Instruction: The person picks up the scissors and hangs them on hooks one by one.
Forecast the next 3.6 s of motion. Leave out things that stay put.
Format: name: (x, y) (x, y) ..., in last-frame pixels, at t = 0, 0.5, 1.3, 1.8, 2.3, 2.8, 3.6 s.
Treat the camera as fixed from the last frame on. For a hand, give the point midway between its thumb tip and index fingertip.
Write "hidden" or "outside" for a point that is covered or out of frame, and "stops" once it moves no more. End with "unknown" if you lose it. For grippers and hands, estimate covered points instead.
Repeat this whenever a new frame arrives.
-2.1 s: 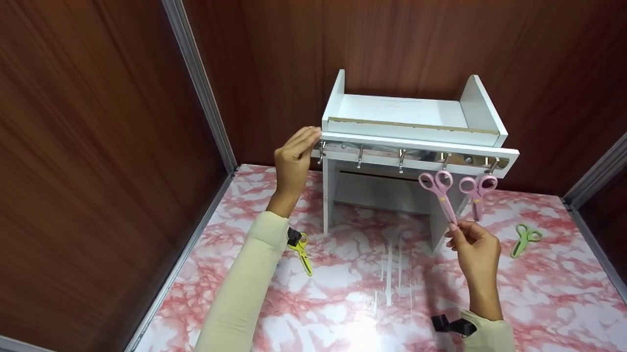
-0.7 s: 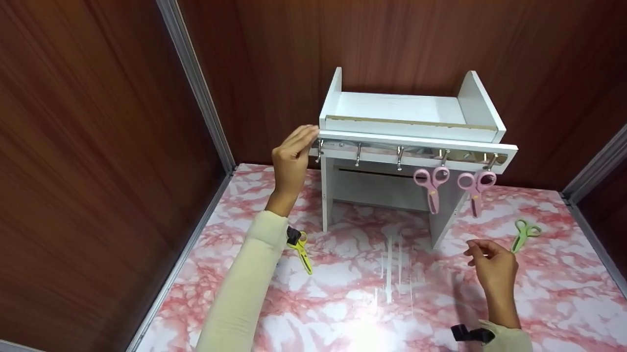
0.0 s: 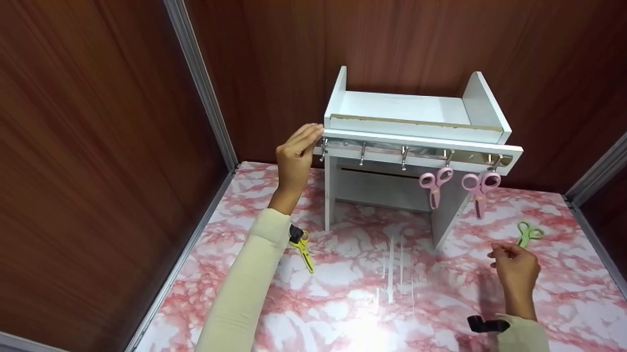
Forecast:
right hand: (499, 239) (508, 237) (529, 242) (531, 243) (526, 242) (522, 243) (521, 250)

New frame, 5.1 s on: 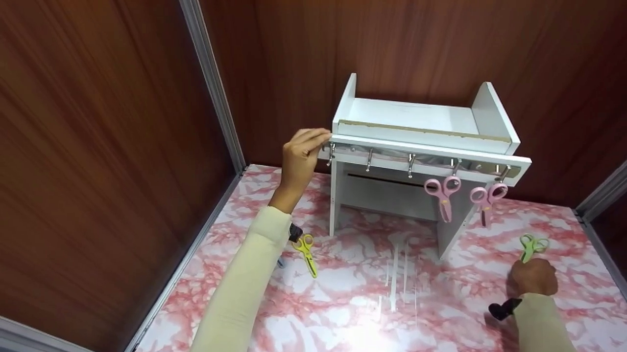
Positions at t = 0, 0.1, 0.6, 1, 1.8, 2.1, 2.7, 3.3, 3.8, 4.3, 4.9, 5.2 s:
green scissors: (531, 248) (531, 247) (529, 247) (529, 247) (530, 244) (532, 244) (539, 243) (542, 245) (553, 243) (557, 239) (551, 235) (545, 231)
right hand: (527, 265) (527, 266) (528, 267) (530, 266) (534, 264) (537, 265) (545, 267) (548, 271) (556, 270) (557, 268) (551, 263) (546, 260)

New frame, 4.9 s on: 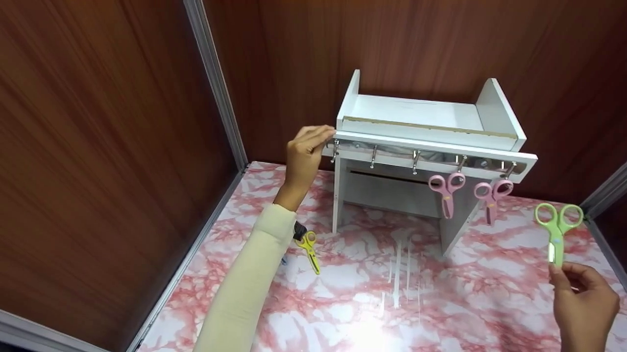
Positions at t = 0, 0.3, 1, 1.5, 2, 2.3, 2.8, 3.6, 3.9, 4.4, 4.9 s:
green scissors: (556, 232) (550, 228) (529, 218) (504, 211) (486, 207) (476, 201) (453, 198) (429, 194) (423, 193) (415, 193) (411, 192)
right hand: (556, 260) (550, 257) (529, 248) (508, 242) (493, 236) (484, 232) (465, 227) (443, 222) (438, 221) (432, 220) (428, 218)

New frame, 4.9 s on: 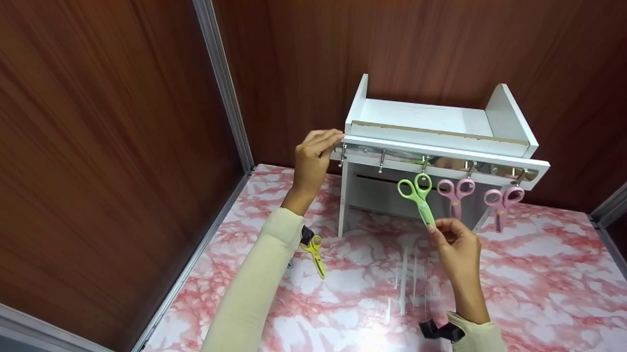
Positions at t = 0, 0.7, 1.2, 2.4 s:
right hand: (436, 224) (432, 222) (446, 219) (557, 160)

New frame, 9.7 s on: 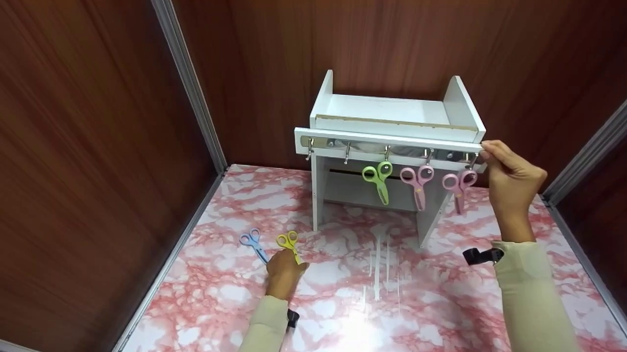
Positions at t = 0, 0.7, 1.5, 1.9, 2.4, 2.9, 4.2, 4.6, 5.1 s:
yellow scissors: (292, 248) (288, 247) (295, 248) (298, 247) (302, 249) (301, 249) (310, 225) (317, 220) (322, 216)
left hand: (306, 261) (307, 258) (301, 260) (302, 262) (299, 267) (297, 264) (312, 244) (318, 242) (322, 238)

